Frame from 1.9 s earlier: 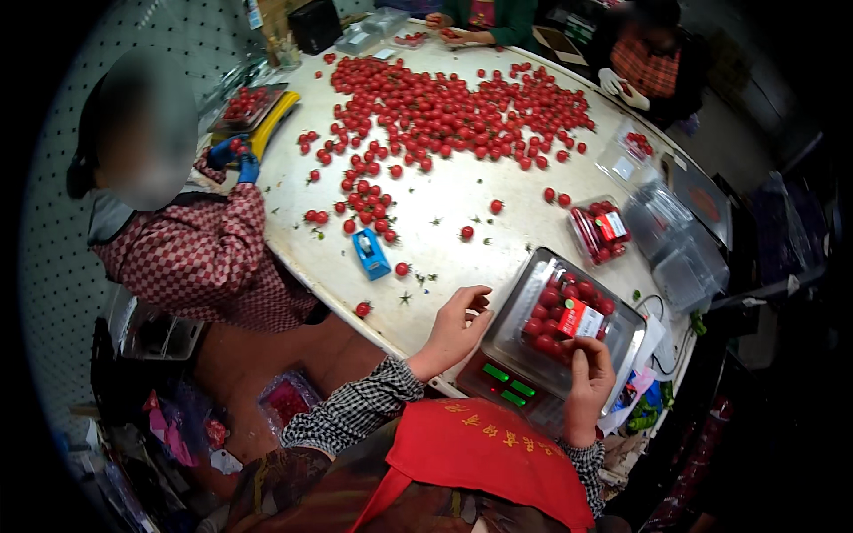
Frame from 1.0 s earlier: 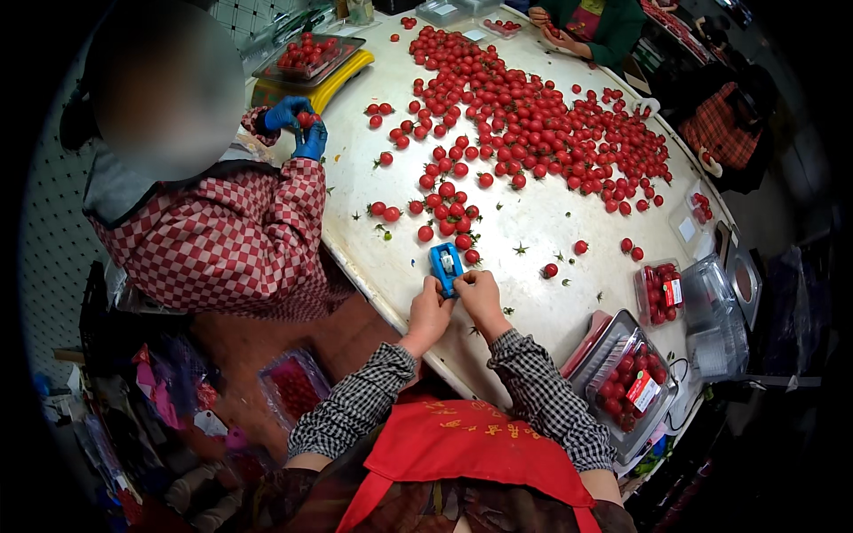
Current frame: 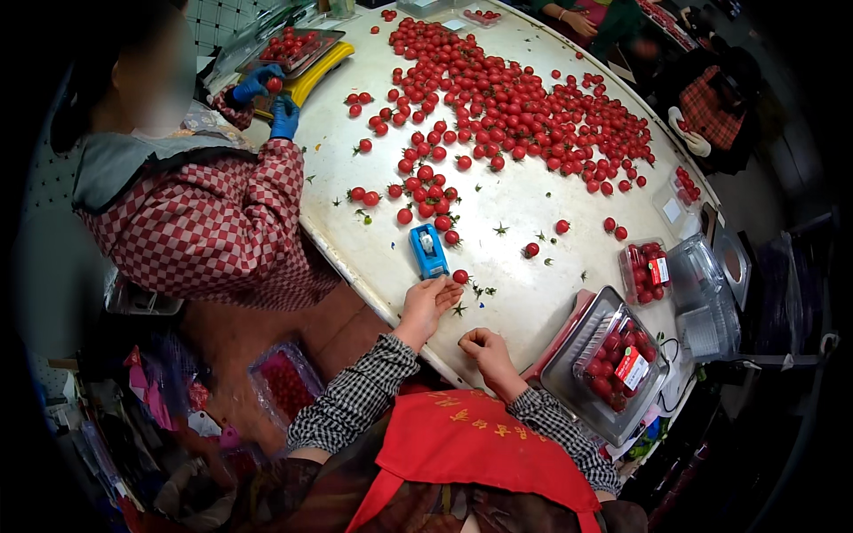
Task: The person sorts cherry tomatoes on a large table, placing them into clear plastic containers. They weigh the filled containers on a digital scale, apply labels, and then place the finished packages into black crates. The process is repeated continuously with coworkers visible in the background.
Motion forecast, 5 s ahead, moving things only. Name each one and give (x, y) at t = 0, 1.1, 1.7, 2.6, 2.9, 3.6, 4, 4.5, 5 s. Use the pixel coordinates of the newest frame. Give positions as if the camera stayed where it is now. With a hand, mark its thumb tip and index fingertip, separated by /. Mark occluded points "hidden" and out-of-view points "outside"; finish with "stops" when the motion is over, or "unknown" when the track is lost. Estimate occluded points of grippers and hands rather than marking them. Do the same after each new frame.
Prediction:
labeled clear box of cherry tomatoes: (620, 362) (614, 358) (608, 354) (592, 353) (587, 346) (592, 355) (648, 400) (702, 457) (695, 443)
left hand: (442, 276)/(452, 281) (625, 419)/(650, 371) (626, 374)/(641, 335) (661, 335)/(648, 330) (659, 327)/(645, 325) (654, 337)/(641, 333) (681, 361)/(685, 356) (629, 335)/(628, 336) (610, 325)/(603, 326)
right hand: (461, 342)/(462, 344) (645, 417)/(641, 420) (624, 390)/(625, 388) (609, 376)/(601, 367) (616, 361)/(612, 354) (617, 374)/(637, 353) (670, 434)/(675, 416) (711, 469)/(710, 477) (699, 434)/(707, 454)

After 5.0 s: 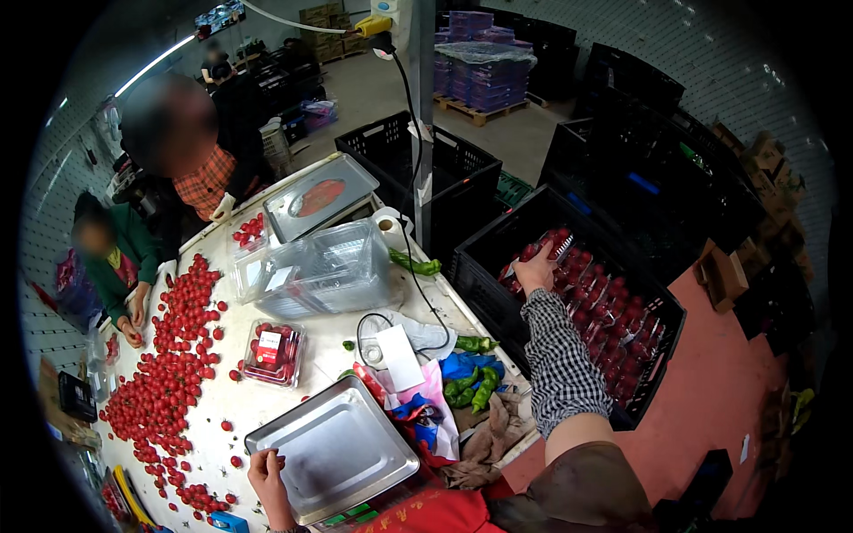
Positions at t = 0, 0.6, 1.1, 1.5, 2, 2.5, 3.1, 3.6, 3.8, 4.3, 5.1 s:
labeled clear box of cherry tomatoes: (272, 353) (272, 353) (272, 353) (272, 353) (272, 353) (272, 353) (275, 353) (258, 368) (253, 371) (245, 396) (310, 464)
left hand: (271, 454)/(278, 454) (274, 454)/(282, 455) (286, 450)/(295, 453) (299, 451)/(303, 451) (291, 450)/(300, 453) (300, 455)/(305, 453) (278, 481)/(283, 478) (262, 494)/(268, 491) (262, 496)/(267, 491) (279, 490)/(284, 480) (317, 496)/(282, 477)
right hand: (516, 265)/(555, 242) (531, 287)/(520, 256) (518, 279)/(495, 262) (516, 301)/(488, 277) (525, 300)/(501, 290) (477, 277)/(470, 271) (300, 326)/(309, 327) (287, 342)/(293, 339) (277, 345)/(285, 343) (295, 364)/(298, 366) (361, 446)/(358, 435)

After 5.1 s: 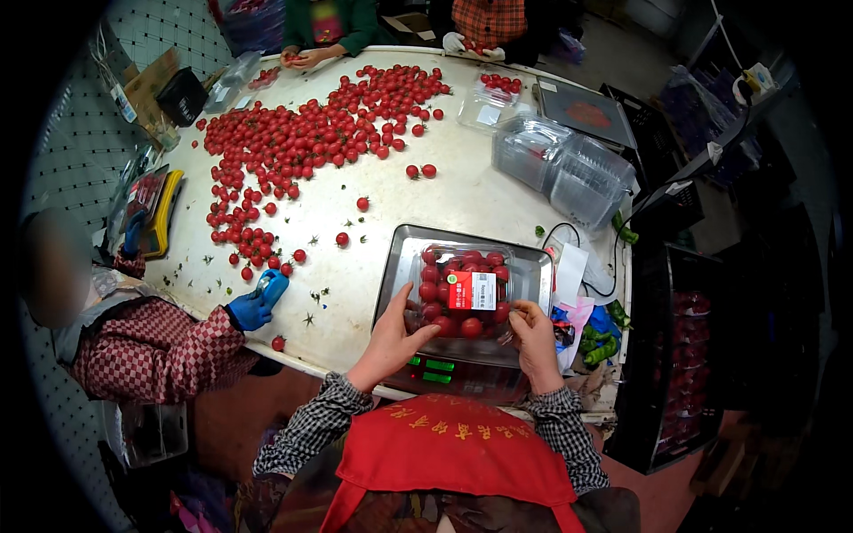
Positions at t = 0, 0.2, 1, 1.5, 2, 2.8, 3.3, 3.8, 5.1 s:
labeled clear box of cherry tomatoes: (464, 293) (459, 289) (462, 310) (456, 301) (454, 284) (458, 274) stops
left hand: (434, 326)/(409, 284) (426, 320)/(404, 283) (422, 348)/(406, 325) (422, 332)/(405, 314) (417, 305)/(405, 292) (416, 265)/(409, 277) (390, 305)/(392, 296) (278, 306)/(259, 289) (289, 303)/(278, 299)
right hand: (510, 314)/(509, 303) (504, 314)/(502, 304) (503, 340)/(518, 321) (504, 323)/(508, 305) (499, 300)/(507, 292) (516, 279)/(503, 281) (513, 298)/(518, 283) (301, 307)/(301, 303) (286, 283)/(289, 284)

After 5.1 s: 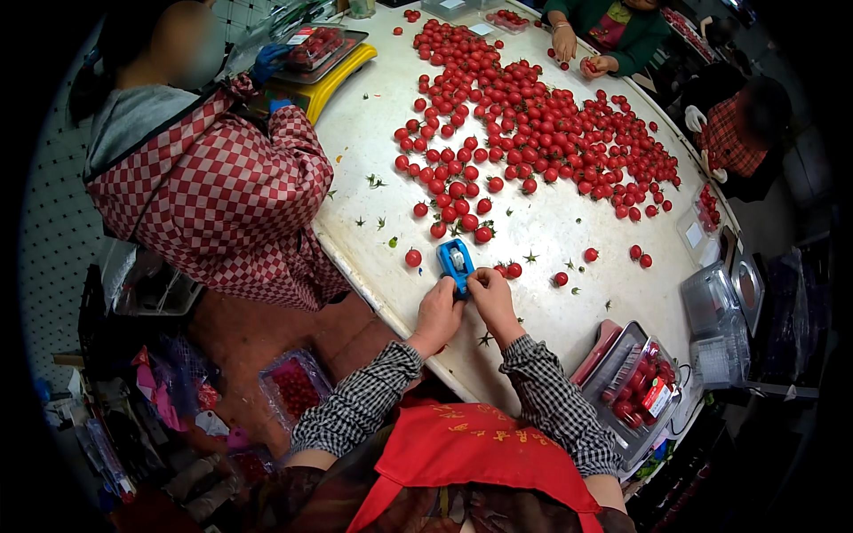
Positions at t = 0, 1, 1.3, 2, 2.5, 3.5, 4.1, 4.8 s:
labeled clear box of cherry tomatoes: (644, 388) (644, 388) (644, 388) (642, 387) (630, 370) (601, 356) (601, 356) (617, 386)
left hand: (461, 302)/(453, 292) (470, 293)/(480, 300) (464, 292)/(467, 293) (628, 441)/(653, 399) (639, 429)/(664, 389) (673, 352)/(662, 345) (666, 341)/(655, 337) (671, 384)/(675, 376)
right hand: (471, 280)/(469, 280) (498, 361)/(496, 359) (484, 360)/(485, 357) (648, 442)/(645, 443) (648, 412)/(649, 411) (622, 386)/(620, 378) (642, 385)/(637, 374) (645, 413)/(659, 389)

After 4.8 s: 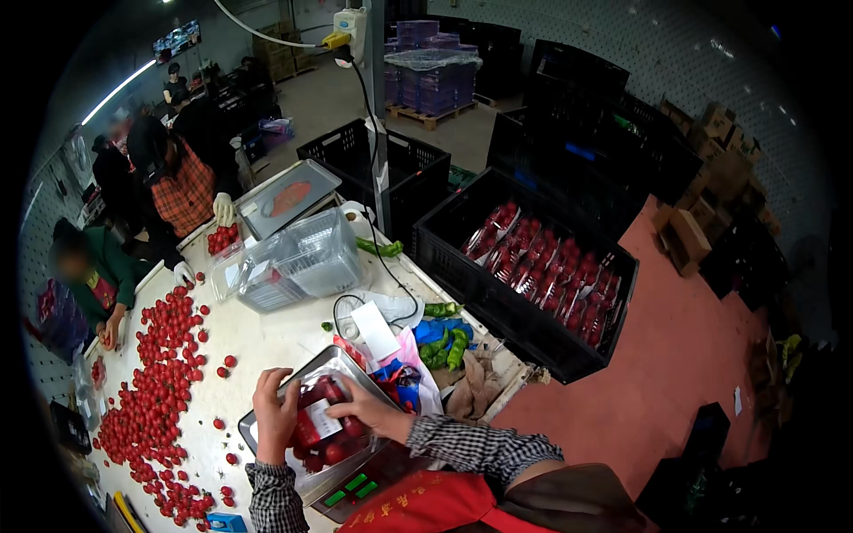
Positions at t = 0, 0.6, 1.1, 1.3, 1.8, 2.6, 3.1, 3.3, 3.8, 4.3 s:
labeled clear box of cherry tomatoes: (327, 420) (486, 231) (477, 233) (462, 238) (469, 247) (463, 253) stops
left hand: (293, 384)/(288, 377) (307, 383)/(306, 378) (296, 391)/(297, 388) (294, 391)/(296, 388) (297, 388)/(302, 388) (302, 384)/(307, 385) stops
right hand: (328, 412)/(327, 372) (501, 216)/(509, 208) (472, 210)/(493, 209) (462, 214)/(475, 215) (479, 234)/(491, 227) (449, 237)/(459, 219) (445, 239)/(455, 219) (467, 232)/(465, 214) (490, 225)/(487, 223) (493, 222)/(492, 224)

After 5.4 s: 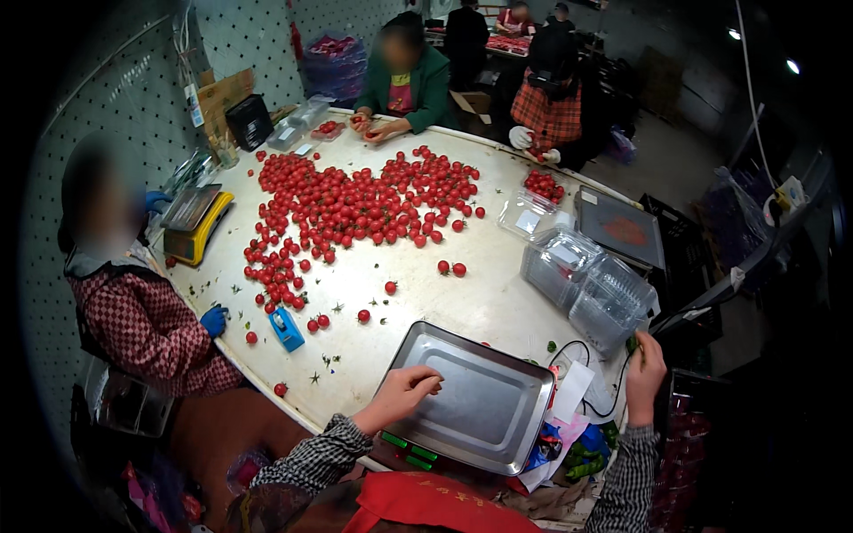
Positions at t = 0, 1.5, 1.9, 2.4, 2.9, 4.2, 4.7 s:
empty clear clamshell container: (590, 282) (448, 393) (446, 393) (447, 392) (449, 392) (447, 391) (437, 387)
white paper pad: (573, 390) (573, 390) (573, 390) (572, 382) (571, 385) (579, 389) (472, 408)
left hand: (433, 379)/(437, 381) (435, 436)/(445, 418) (437, 436)/(447, 421) (437, 438)/(445, 424) (439, 440)/(446, 425) (449, 430)/(458, 414) (450, 423)/(458, 405)
right hand: (640, 348)/(639, 333) (560, 397)/(569, 394) (560, 395)/(563, 392) (564, 394)/(569, 390) (567, 391)/(574, 389) (573, 395)/(573, 395) (510, 394)/(513, 386)

